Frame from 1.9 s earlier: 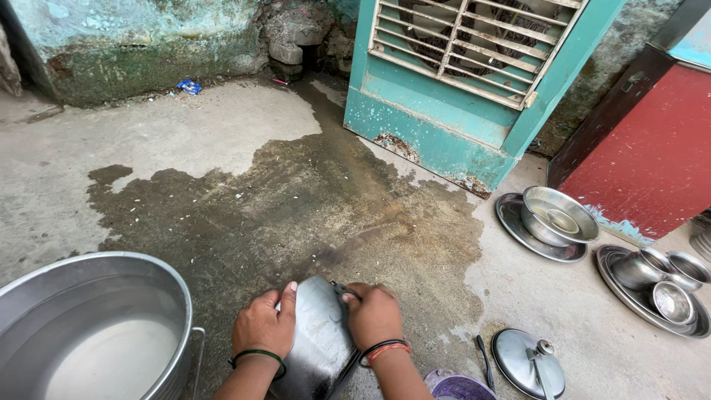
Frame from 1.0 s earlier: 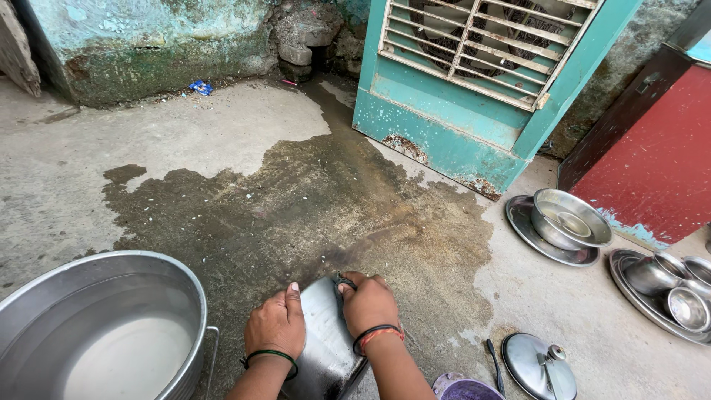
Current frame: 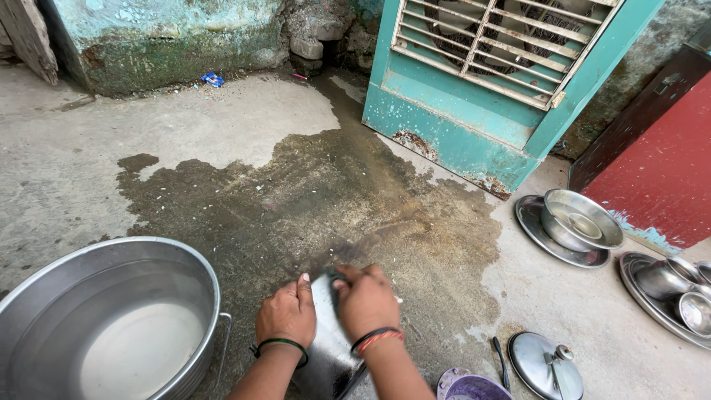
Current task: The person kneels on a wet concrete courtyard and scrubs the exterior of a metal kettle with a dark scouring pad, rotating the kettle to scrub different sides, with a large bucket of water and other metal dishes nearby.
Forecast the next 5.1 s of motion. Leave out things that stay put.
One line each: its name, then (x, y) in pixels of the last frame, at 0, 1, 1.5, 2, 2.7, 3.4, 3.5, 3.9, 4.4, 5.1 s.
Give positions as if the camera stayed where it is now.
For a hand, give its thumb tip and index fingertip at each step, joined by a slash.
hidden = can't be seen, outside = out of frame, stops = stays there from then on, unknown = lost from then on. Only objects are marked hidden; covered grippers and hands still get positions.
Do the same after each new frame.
metal kettle pot with blackened base: (328, 339) (325, 345) (327, 342) (325, 341) (322, 337) (345, 313) (342, 321) (345, 324) stops
dark scouring pad: (336, 278) (329, 282) (330, 281) (327, 283) (329, 287) (349, 333) (365, 311) (377, 308) (384, 308) (391, 302)
left hand: (304, 276)/(303, 291) (304, 277)/(303, 293) (304, 277)/(303, 295) (303, 278)/(304, 296) (305, 277)/(304, 293) (316, 269)/(315, 286) (319, 268)/(317, 285) (321, 265)/(319, 283) (320, 267)/(318, 287) (323, 262)/(320, 281)
right hand: (338, 282)/(339, 272) (332, 292)/(333, 277) (334, 284)/(329, 270) (331, 290)/(325, 275) (328, 306)/(326, 286) (338, 354)/(342, 332) (362, 326)/(370, 307) (376, 316)/(381, 298) (384, 317)/(387, 300) (391, 301)/(396, 290)

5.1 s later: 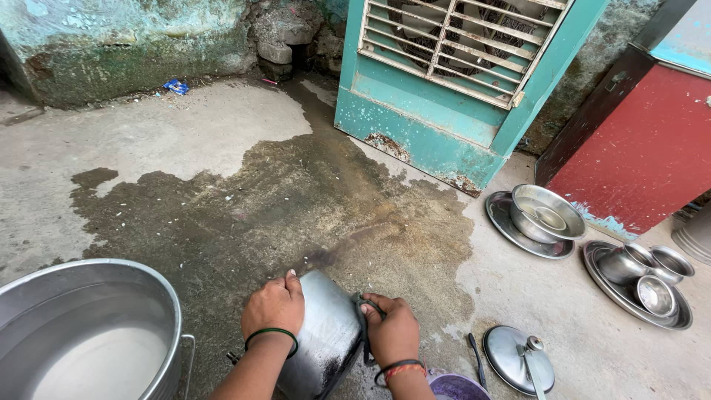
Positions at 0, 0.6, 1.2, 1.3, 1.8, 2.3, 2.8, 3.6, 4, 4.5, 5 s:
metal kettle pot with blackened base: (322, 336) (325, 336) (321, 335) (319, 336) (323, 334) (317, 338) (313, 338) (366, 344) (376, 324) (339, 332) (321, 348)
dark scouring pad: (362, 309) (354, 298) (348, 301) (340, 308) (358, 297) (336, 290) (325, 283) hidden hidden (394, 306) (379, 312)
left hand: (291, 274)/(290, 293) (295, 273)/(294, 291) (294, 271)/(293, 293) (294, 270)/(292, 291) (290, 279)/(292, 296) (282, 285)/(284, 301) (280, 288)/(283, 303) (345, 303)/(319, 342) (374, 308)/(357, 300) (289, 310)/(308, 328) (290, 308)/(278, 345)
right hand: (362, 307)/(367, 297) (353, 299)/(358, 289) (343, 306)/(348, 292) (339, 310)/(343, 295) (353, 289)/(358, 283) (333, 290)/(336, 281) (325, 284)/(326, 277) (400, 330)/(387, 329) (421, 316)/(404, 307) (400, 305)/(401, 292) (397, 290)/(382, 293)

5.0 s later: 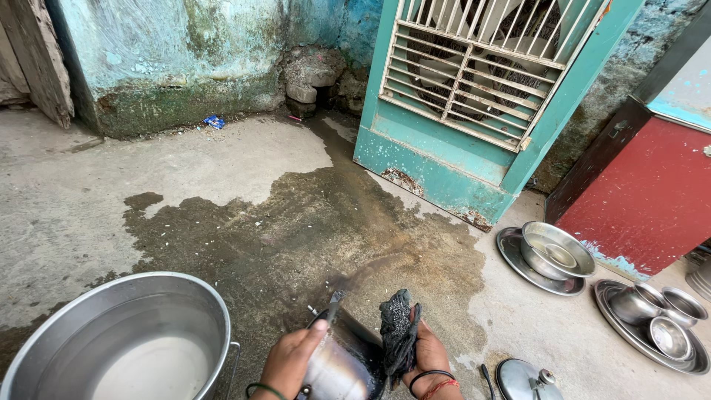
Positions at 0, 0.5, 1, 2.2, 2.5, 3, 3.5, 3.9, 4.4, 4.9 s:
metal kettle pot with blackened base: (344, 361) (327, 360) (329, 357) (331, 353) (331, 354) (331, 352) (332, 351) (333, 347) (332, 350) (310, 359)
dark scouring pad: (398, 331) (471, 369) (424, 393) (422, 382) (420, 388) (432, 382) (430, 373) (429, 366) (363, 315) (313, 332)
purple plastic tub: (464, 399) (464, 399) (426, 388) (421, 372) (428, 373) (428, 371) (427, 367) (421, 369) stops
left hand: (318, 322)/(305, 356) (295, 315)/(286, 330) (285, 316)/(286, 340) (288, 317)/(289, 342) (288, 315)/(288, 342) (288, 316)/(286, 338) (288, 317)/(285, 335) (288, 317)/(285, 338) (291, 317)/(291, 341) (291, 313)/(295, 332)
right hand: (416, 311)/(401, 313) (475, 329)/(462, 332) (426, 377)/(434, 375) (422, 380)/(427, 377) (428, 383)/(433, 379) (429, 382)/(434, 382) (432, 377)/(436, 380) (431, 365)/(432, 371) (368, 321)/(369, 317) (309, 349)/(312, 330)

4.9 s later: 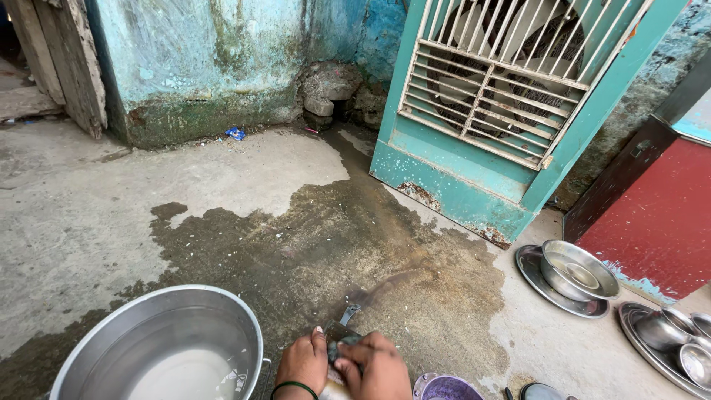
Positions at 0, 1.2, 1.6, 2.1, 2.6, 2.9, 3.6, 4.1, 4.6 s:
dark scouring pad: (342, 348) (332, 327) (335, 324) (324, 332) (329, 329) (326, 331) (333, 328) (335, 328) (328, 333)
left hand: (318, 327)/(320, 347) (313, 329)/(319, 354) (314, 330)/(315, 355) (314, 331)/(315, 355) (312, 331)/(315, 358) (313, 330)/(315, 355) (310, 332)/(314, 353) (292, 352)/(305, 384) (294, 353)/(302, 383)
right hand: (339, 366)/(340, 346) (333, 328)/(330, 319) (337, 323)/(335, 315) (326, 333)/(325, 321) (334, 332)/(336, 316) (332, 337)/(334, 328) (340, 327)/(345, 320) (343, 330)/(341, 321) (326, 353)/(328, 332)

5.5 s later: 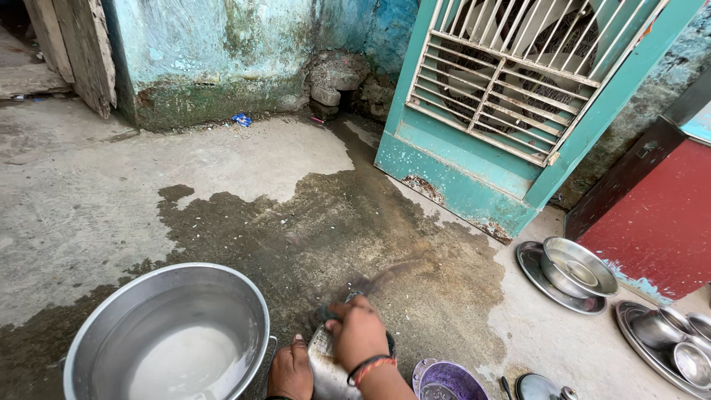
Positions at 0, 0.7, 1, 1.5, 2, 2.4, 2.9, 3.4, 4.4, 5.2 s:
metal kettle pot with blackened base: (331, 362) (333, 364) (330, 367) (328, 370) (327, 369) (327, 370) (359, 355) (331, 366) (353, 353) (347, 353)
dark scouring pad: (330, 312) (325, 314) (317, 332) (316, 332) (312, 336) (318, 332) (320, 332) (327, 324) (315, 336) (317, 356)
right hand: (327, 324)/(330, 311) (332, 318)/(330, 311) (321, 345)/(316, 335) (323, 339)/(320, 331) (320, 347)/(316, 334) (319, 341)/(317, 330) (319, 356)/(316, 341) (331, 339)/(326, 317) (316, 358)/(314, 341) (311, 381)/(307, 362)

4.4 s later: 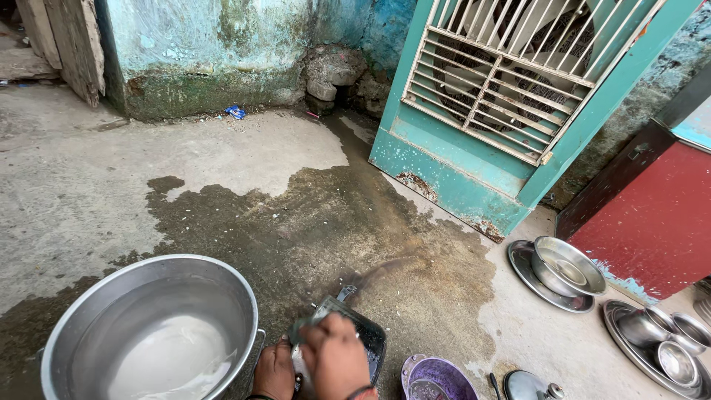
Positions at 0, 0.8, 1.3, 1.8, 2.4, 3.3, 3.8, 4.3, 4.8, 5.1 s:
metal kettle pot with blackened base: (342, 347) (336, 346) (336, 346) (336, 348) (325, 364) (327, 354) (326, 354) (325, 355) (322, 356) (319, 364)
dark scouring pad: (303, 329) (305, 349) (311, 350) (312, 356) (332, 316) (336, 301) (330, 300) (322, 301) (318, 302) (315, 311)
left hand: (284, 334)/(290, 360) (282, 337)/(290, 356) (283, 335)/(290, 364) (283, 335)/(288, 368) (295, 327)/(300, 344) (298, 315)/(299, 344) (296, 319)/(299, 344) (295, 320)/(300, 350) (295, 321)/(297, 344) (294, 320)/(295, 345)
right hand: (304, 350)/(302, 334) (298, 373)/(295, 355) (306, 375)/(303, 353) (314, 387)/(311, 363) (334, 332)/(337, 313) (337, 307)/(341, 297) (331, 305)/(335, 298) (326, 304)/(327, 295) (323, 308)/(325, 301) (315, 320)/(317, 313)

